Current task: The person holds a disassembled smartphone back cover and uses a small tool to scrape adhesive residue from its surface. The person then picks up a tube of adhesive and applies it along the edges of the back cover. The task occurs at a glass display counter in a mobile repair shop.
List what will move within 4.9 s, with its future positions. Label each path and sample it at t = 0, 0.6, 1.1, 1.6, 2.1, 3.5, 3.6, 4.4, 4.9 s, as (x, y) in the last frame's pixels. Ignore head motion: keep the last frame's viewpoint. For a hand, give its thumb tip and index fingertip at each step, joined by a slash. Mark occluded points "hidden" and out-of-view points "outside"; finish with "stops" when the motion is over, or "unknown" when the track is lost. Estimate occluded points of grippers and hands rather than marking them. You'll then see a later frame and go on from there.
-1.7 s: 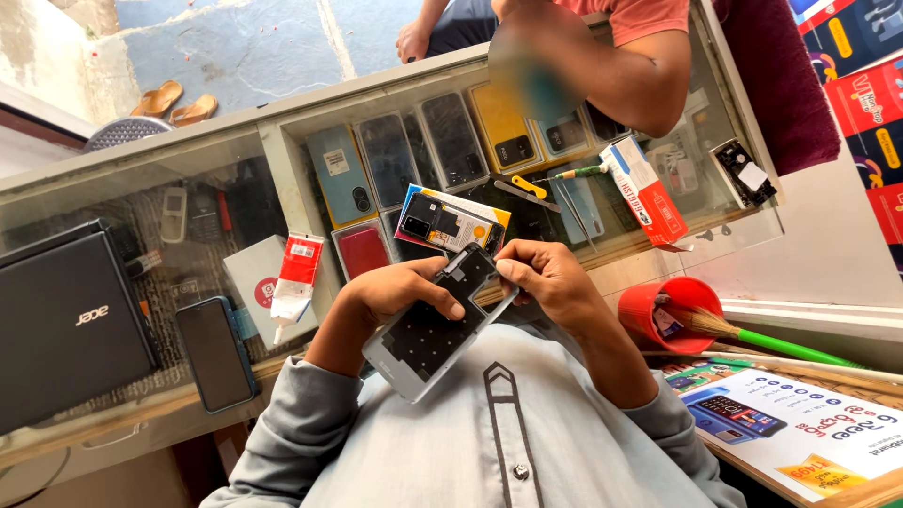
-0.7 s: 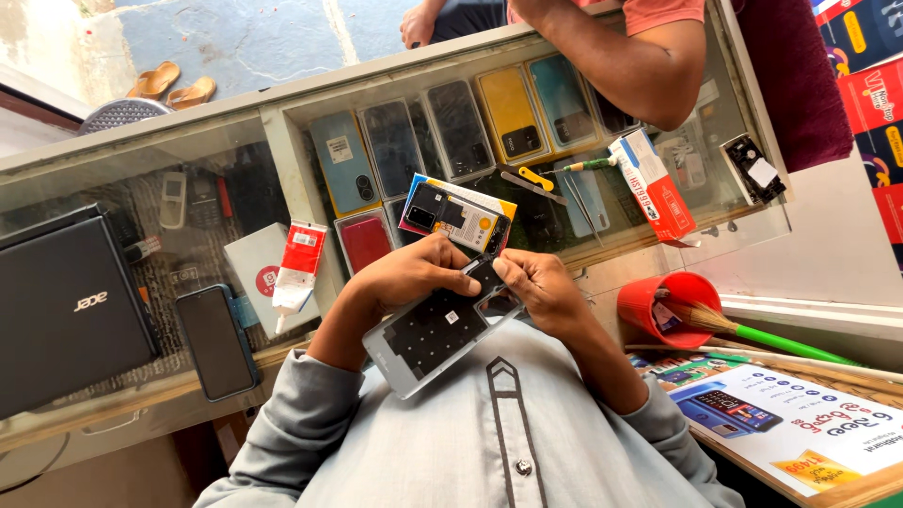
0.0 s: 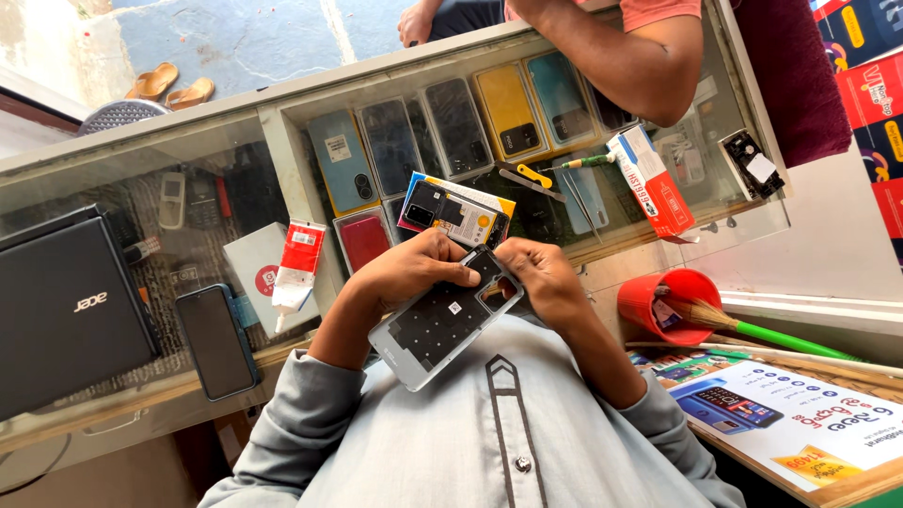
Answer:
left hand: (475, 280)/(477, 288) (477, 285)/(474, 296) (479, 282)/(472, 295) (476, 281)/(474, 291) (476, 280)/(475, 289) (478, 280)/(478, 288) (476, 280)/(478, 288) (480, 292)/(469, 303) (478, 296)/(468, 305)
right hand: (505, 246)/(492, 269) (489, 248)/(488, 268) (488, 249)/(489, 269) (498, 254)/(492, 269) (496, 236)/(482, 261) (499, 233)/(480, 258) (505, 231)/(482, 249) (475, 248)/(487, 264) (480, 266)/(488, 273)

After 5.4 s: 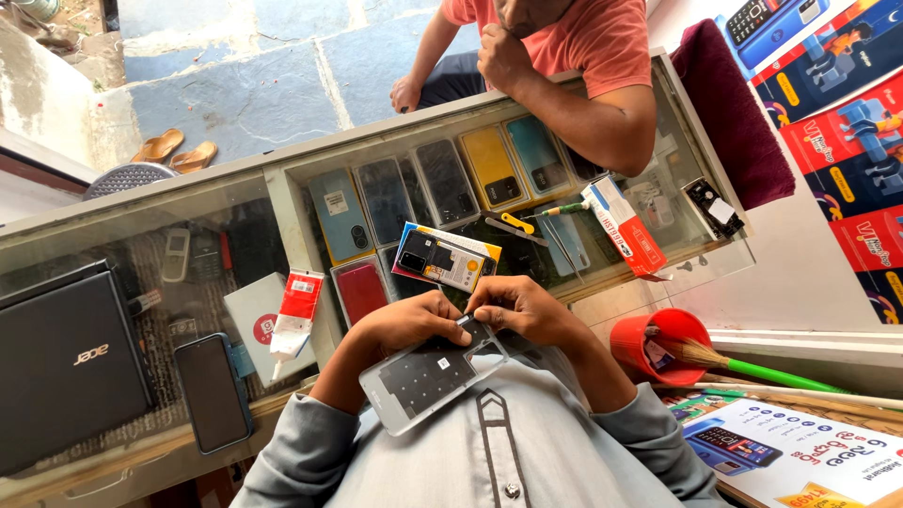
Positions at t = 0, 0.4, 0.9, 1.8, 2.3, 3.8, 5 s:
grey smartphone back cover: (433, 373) (438, 371) (423, 364) (444, 380) (455, 327) (422, 250) (431, 250)
left hand: (467, 338)/(457, 348) (471, 337)/(461, 347) (454, 324)/(457, 334) (469, 341)/(458, 351) (448, 275)/(475, 301) (478, 271)/(481, 270) (481, 271)/(486, 271)
right hand: (476, 313)/(476, 317) (471, 299)/(479, 308) (571, 339)/(566, 335) (477, 303)/(480, 321) (499, 278)/(496, 293) (481, 258)/(496, 278) (489, 259)/(499, 276)

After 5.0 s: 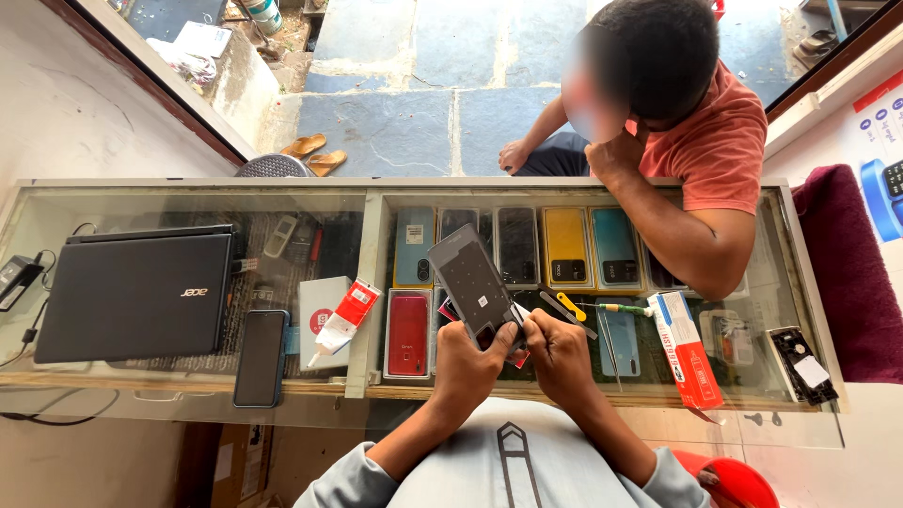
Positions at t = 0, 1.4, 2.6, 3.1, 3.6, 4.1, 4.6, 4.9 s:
grey smartphone back cover: (477, 289) (479, 293) (479, 293) (502, 301) (482, 297) (486, 298) (476, 299) (469, 300)
left hand: (513, 324)/(518, 327) (512, 327)/(519, 329) (505, 332)/(507, 332) (511, 344)/(508, 345) (506, 334)/(504, 333) (521, 340)/(522, 340) (513, 340)/(517, 337) (507, 334)/(511, 335)
right hand: (526, 318)/(530, 337) (522, 328)/(529, 337) (519, 333)/(521, 332) (515, 356)/(526, 344) (540, 370)/(557, 377) (605, 383)/(614, 391) (527, 335)/(529, 348) (519, 335)/(520, 351)

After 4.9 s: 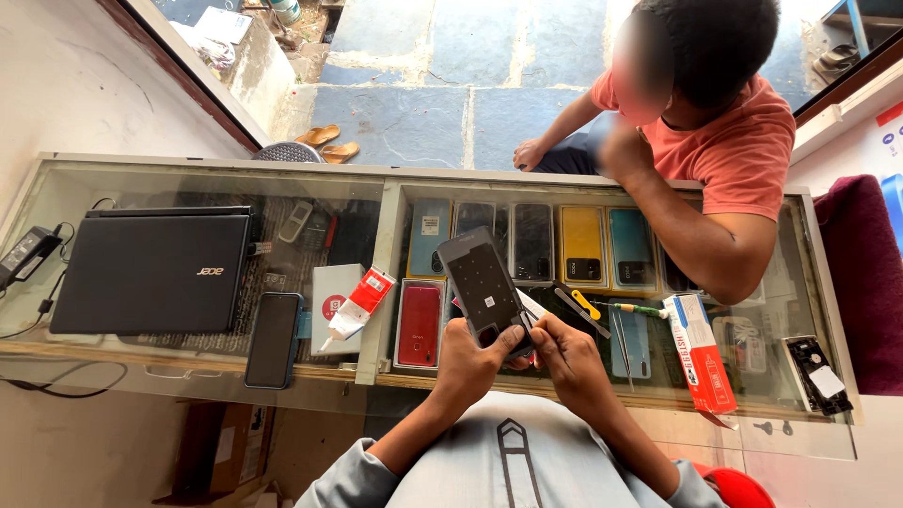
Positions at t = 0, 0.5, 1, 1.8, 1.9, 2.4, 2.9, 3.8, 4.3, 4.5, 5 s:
grey smartphone back cover: (484, 291) (492, 295) (500, 295) (497, 296) (494, 295) (497, 298) (493, 294) (512, 299) (482, 289) (488, 291) (487, 295)
right hand: (532, 328)/(531, 345) (532, 322)/(526, 343) (540, 325)/(529, 338) (536, 324)/(526, 340) (533, 326)/(525, 344) (535, 338)/(533, 350) (528, 335)/(527, 344) (529, 349)/(537, 347) (559, 390)/(582, 390) (574, 369)/(578, 359) (532, 326)/(532, 343)

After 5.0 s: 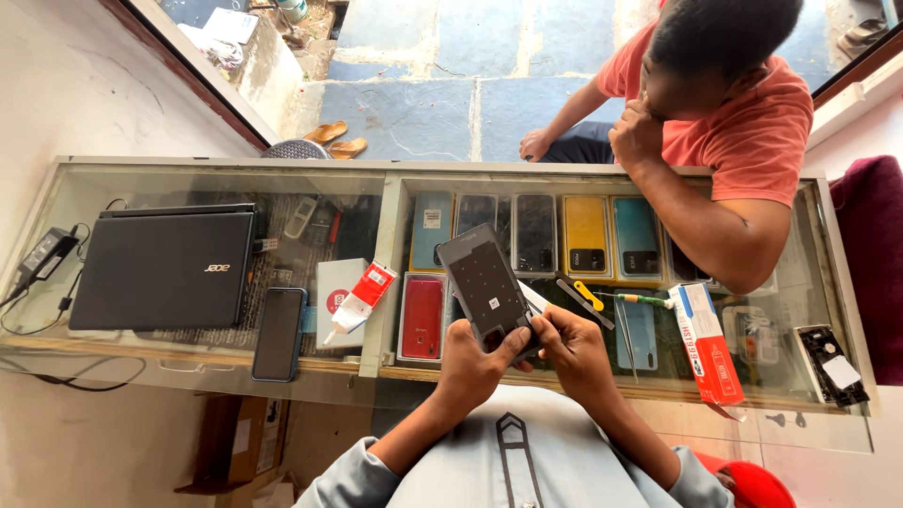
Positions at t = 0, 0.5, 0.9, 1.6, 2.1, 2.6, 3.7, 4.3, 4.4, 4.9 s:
grey smartphone back cover: (488, 291) (492, 291) (490, 289) (494, 290) (497, 292) (500, 294) (488, 277) (503, 279) stops
left hand: (527, 330)/(532, 328) (527, 333)/(531, 333) (525, 328)/(529, 327) (528, 329)/(531, 332) (528, 330)/(532, 331) (530, 332)/(532, 333) (526, 319)/(530, 313) (533, 312)/(538, 308) stops
right hand: (534, 321)/(536, 338) (541, 330)/(540, 343) (539, 331)/(543, 346) (534, 330)/(536, 339) (535, 326)/(535, 336) (537, 324)/(542, 333) (578, 362)/(585, 361) (573, 332)/(565, 333) (557, 331)/(553, 329) (547, 313)/(547, 334)

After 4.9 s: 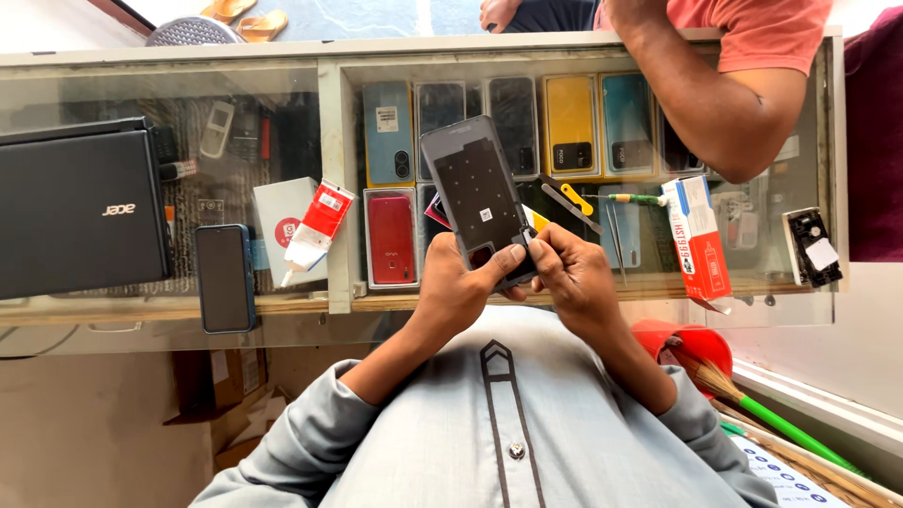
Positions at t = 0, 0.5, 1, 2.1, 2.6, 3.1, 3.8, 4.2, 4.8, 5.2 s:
grey smartphone back cover: (480, 203) (484, 200) (493, 206) (501, 206) (508, 220) (511, 221) (528, 231) (529, 233) (535, 249) (502, 283)
left hand: (520, 247)/(526, 246) (525, 247)/(531, 248) (531, 255)/(531, 258) (535, 250)/(535, 248) (541, 268)/(544, 271) (540, 273)/(539, 276) (546, 284)/(537, 293) (537, 282)/(526, 291) (528, 300)/(518, 302) (461, 266)/(459, 271)
right hand: (531, 243)/(532, 264) (543, 226)/(533, 253) (534, 215)/(538, 244) (596, 279)/(608, 283) (540, 215)/(537, 246) (543, 218)/(538, 239) (557, 183)/(548, 194) (593, 170)/(588, 178) (577, 179)/(576, 192) (560, 305)/(553, 310)

